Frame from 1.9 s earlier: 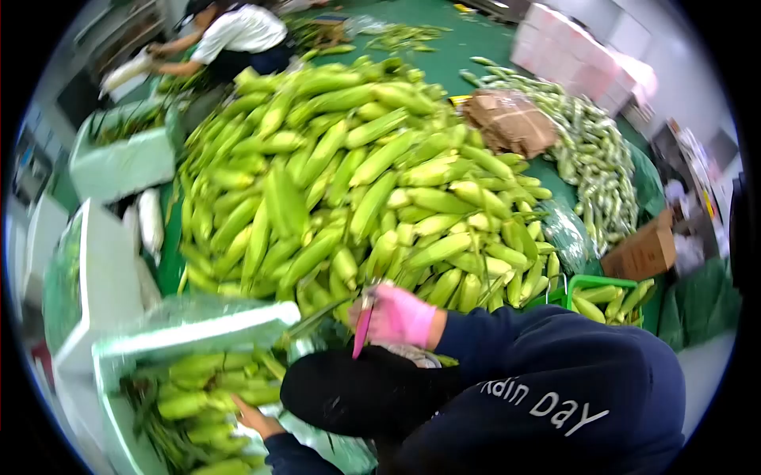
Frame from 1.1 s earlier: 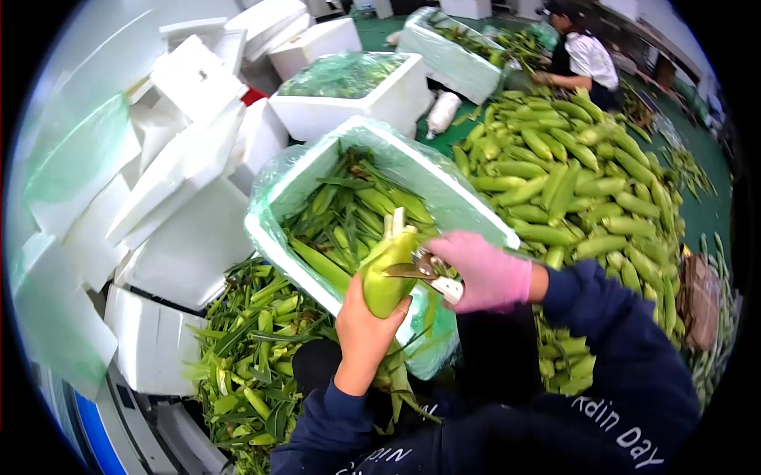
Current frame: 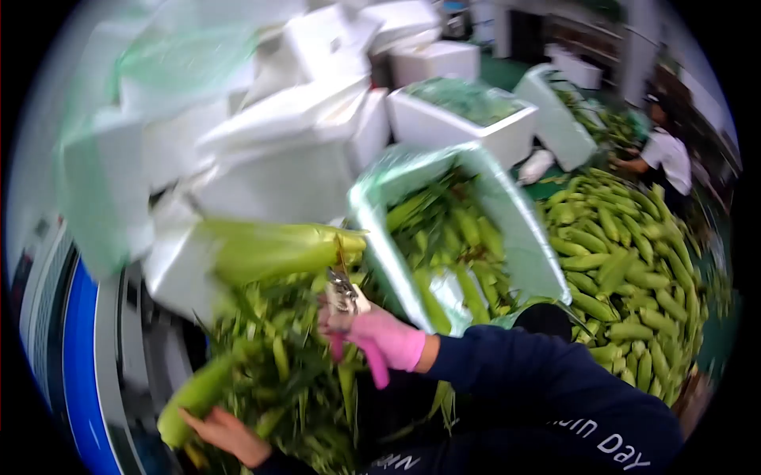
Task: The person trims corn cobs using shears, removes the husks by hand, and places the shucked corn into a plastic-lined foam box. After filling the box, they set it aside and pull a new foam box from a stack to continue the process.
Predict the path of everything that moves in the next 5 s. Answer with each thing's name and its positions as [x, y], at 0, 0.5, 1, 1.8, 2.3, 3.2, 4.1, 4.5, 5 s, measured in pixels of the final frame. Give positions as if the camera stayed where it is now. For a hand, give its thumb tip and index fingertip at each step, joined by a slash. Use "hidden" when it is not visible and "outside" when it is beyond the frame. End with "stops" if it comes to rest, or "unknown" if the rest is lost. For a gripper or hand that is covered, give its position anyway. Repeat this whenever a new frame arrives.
pink-handled pruning shears: [346, 303] [358, 382] [360, 345] [585, 300] [679, 350] [508, 294] [391, 340] [388, 348] [355, 373]
green corn cob: [200, 398] [274, 345] [289, 350] [563, 285] hidden hidden hidden hidden hidden
green corn cob: hidden hidden hidden hidden [463, 292] [465, 309] [323, 315] [331, 322] [298, 352]
left hand: [203, 402]/[181, 399] [246, 360]/[247, 342] [264, 358]/[274, 341] [501, 271]/[496, 259] [466, 282]/[458, 280] [481, 297]/[475, 281] [267, 323]/[284, 309] [282, 330]/[304, 312] [261, 371]/[294, 353]
right hand: [331, 325]/[322, 307] [355, 408]/[344, 368] [348, 369]/[346, 355] [582, 307]/[564, 296] [686, 349]/[678, 342] [509, 317]/[505, 284] [381, 362]/[388, 310] [383, 363]/[388, 336] [358, 399]/[330, 380]

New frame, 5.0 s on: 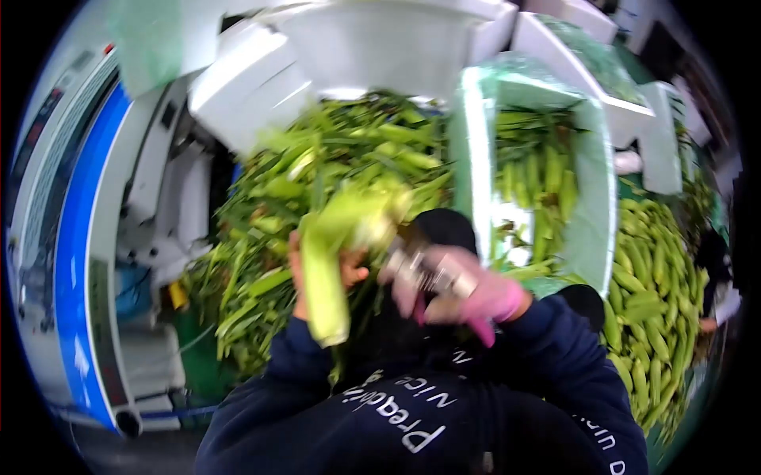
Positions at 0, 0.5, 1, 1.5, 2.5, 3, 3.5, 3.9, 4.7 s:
pink-handled pruning shears: [430, 278] [463, 256] [617, 310] [671, 361] [638, 321] [631, 286] [597, 313] [547, 300] [419, 321]
green corn cob: [345, 220] [379, 265] [580, 308] [638, 331] hidden hidden hidden hidden hidden
green corn cob: hidden hidden hidden hidden [591, 206] [590, 251] [549, 294] [439, 176] [330, 216]
left hand: [292, 229]/[338, 220] [403, 295]/[393, 250] [579, 333]/[595, 257] [592, 209]/[589, 206] [586, 210]/[590, 212] [579, 286]/[583, 242] [536, 329]/[545, 296] [443, 197]/[460, 197] [312, 214]/[305, 194]
right hand: [424, 315]/[391, 273] [448, 283]/[432, 255] [599, 322]/[596, 294] [665, 359]/[662, 348] [636, 323]/[633, 314] [617, 311]/[623, 270] [588, 339]/[578, 317] [536, 323]/[521, 283] [407, 355]/[401, 302]

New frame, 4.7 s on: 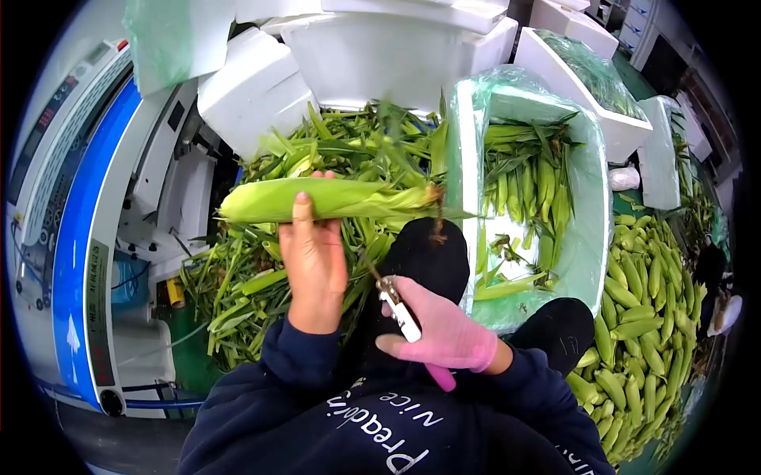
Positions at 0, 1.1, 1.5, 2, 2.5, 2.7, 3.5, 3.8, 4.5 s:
pink-handled pruning shears: [398, 309] [550, 304] [613, 239] [585, 218] [587, 224] [593, 226] [574, 225] [583, 229] [606, 248]
green corn cob: [319, 199] [478, 239] [580, 187] [549, 172] [551, 183] [555, 189] [532, 210] [549, 215] [578, 242]
left hand: [301, 195]/[298, 179] [474, 233]/[487, 228] [564, 166]/[569, 185] [542, 165]/[541, 173] [536, 169]/[548, 182] [531, 171]/[543, 190] [544, 206]/[534, 210] [559, 211]/[549, 216] [578, 219]/[569, 233]
right hand: [384, 341]/[383, 289] [530, 312]/[527, 292] [604, 238]/[601, 221] [576, 218]/[563, 210] [576, 221]/[569, 209] [583, 222]/[578, 213] [570, 229]/[574, 219] [580, 229]/[581, 221] [598, 255]/[592, 230]

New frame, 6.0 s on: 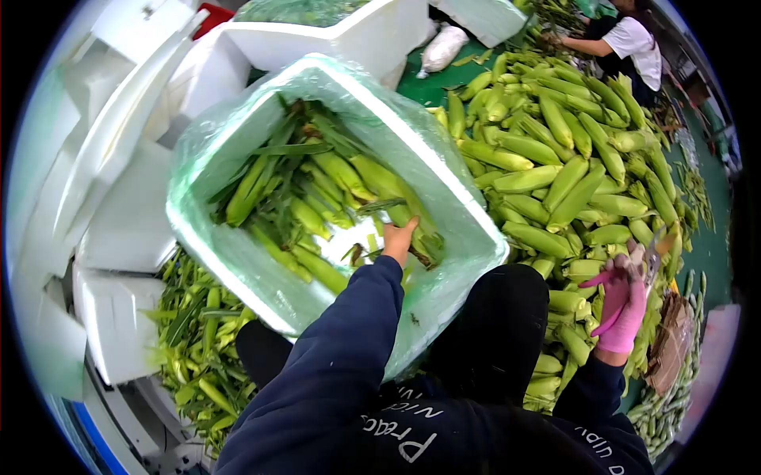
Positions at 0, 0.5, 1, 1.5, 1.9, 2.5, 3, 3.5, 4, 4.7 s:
pink-handled pruning shears: [642, 261] [319, 363] [225, 429] [212, 452] [143, 395] [229, 440] [241, 431] [470, 378] [655, 350] [376, 345]
green corn cob: [390, 196] [221, 391] [220, 454] [224, 448] [201, 450] [210, 466] [209, 442] [422, 387] [668, 334] hidden
left hand: [418, 217]/[409, 214] [228, 428]/[243, 369] [217, 474]/[248, 450] outside/[213, 441] [196, 455]/[195, 438] [207, 457]/[196, 442] [202, 450]/[202, 435] [419, 418]/[417, 431] [404, 185]/[403, 190] [248, 372]/[253, 317]
right hand: [637, 271]/[625, 248] [328, 403]/[305, 348] [241, 435]/[221, 426] outside/[225, 465] [138, 395]/[138, 388] [239, 460]/[230, 444] [246, 450]/[235, 431] [449, 401]/[428, 363] [667, 351]/[662, 332] [377, 389]/[360, 323]

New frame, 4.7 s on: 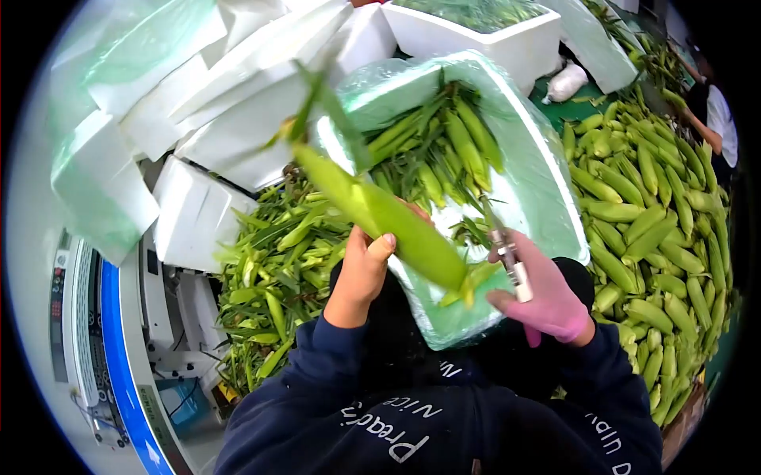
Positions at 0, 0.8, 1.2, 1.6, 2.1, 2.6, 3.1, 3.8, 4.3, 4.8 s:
pink-handled pruning shears: [509, 259] [328, 314] [341, 344] [302, 329] [304, 380] [304, 340] [359, 352] [509, 328] [604, 296] [703, 361]
green corn cob: [383, 220] [295, 347] [251, 304] [273, 311] [251, 389] [266, 362] [264, 309] [444, 339] [539, 300] hidden
left hand: [396, 238]/[408, 204] [286, 347]/[316, 324] [211, 312]/[223, 299] [237, 328]/[255, 305] [239, 364]/[243, 366] [262, 367]/[272, 354] [269, 309]/[260, 309] [446, 371]/[437, 292] [507, 269]/[528, 254] [477, 138]/[447, 133]
right hand: [496, 301]/[498, 239] [328, 346]/[333, 333] [337, 366]/[333, 328] [301, 341]/[300, 316] [318, 411]/[299, 399] [302, 354]/[301, 348] [364, 373]/[349, 365] [474, 351]/[470, 322] [594, 307]/[582, 282] [705, 353]/[703, 345]

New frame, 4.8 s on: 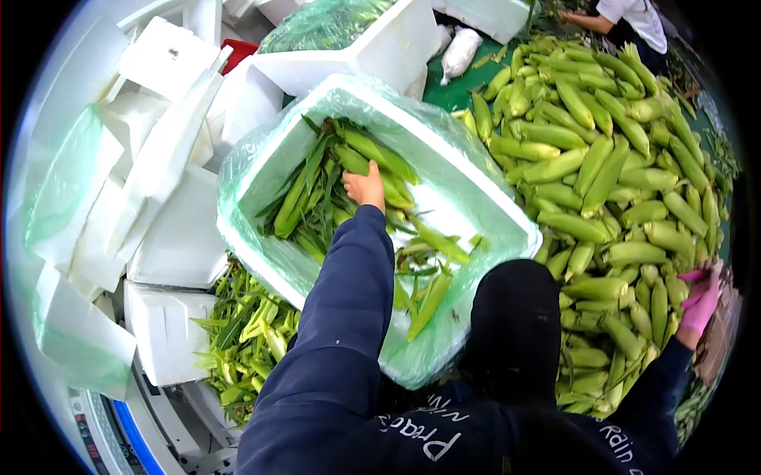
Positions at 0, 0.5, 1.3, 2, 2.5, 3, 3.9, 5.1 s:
pink-handled pruning shears: [712, 273] [515, 294] [279, 421] [273, 424] [269, 428] [297, 449] [255, 432] [288, 410]
green corn cob: [371, 175] [370, 314] [271, 454] [233, 421] [234, 411] [253, 435] [282, 445] [266, 423]
left hand: [374, 163]/[344, 172] [333, 300]/[371, 266] [255, 458]/[294, 444] [217, 440]/[218, 420] [213, 433]/[220, 413] [227, 441]/[234, 423] [295, 452]/[272, 434] [236, 432]/[239, 432]
right hand: [711, 265]/[705, 255] [501, 340]/[482, 280] [290, 443]/[291, 431] [277, 446]/[269, 421] [277, 447]/[256, 415] [308, 465]/[291, 450] [258, 448]/[261, 438] [279, 428]/[270, 405]

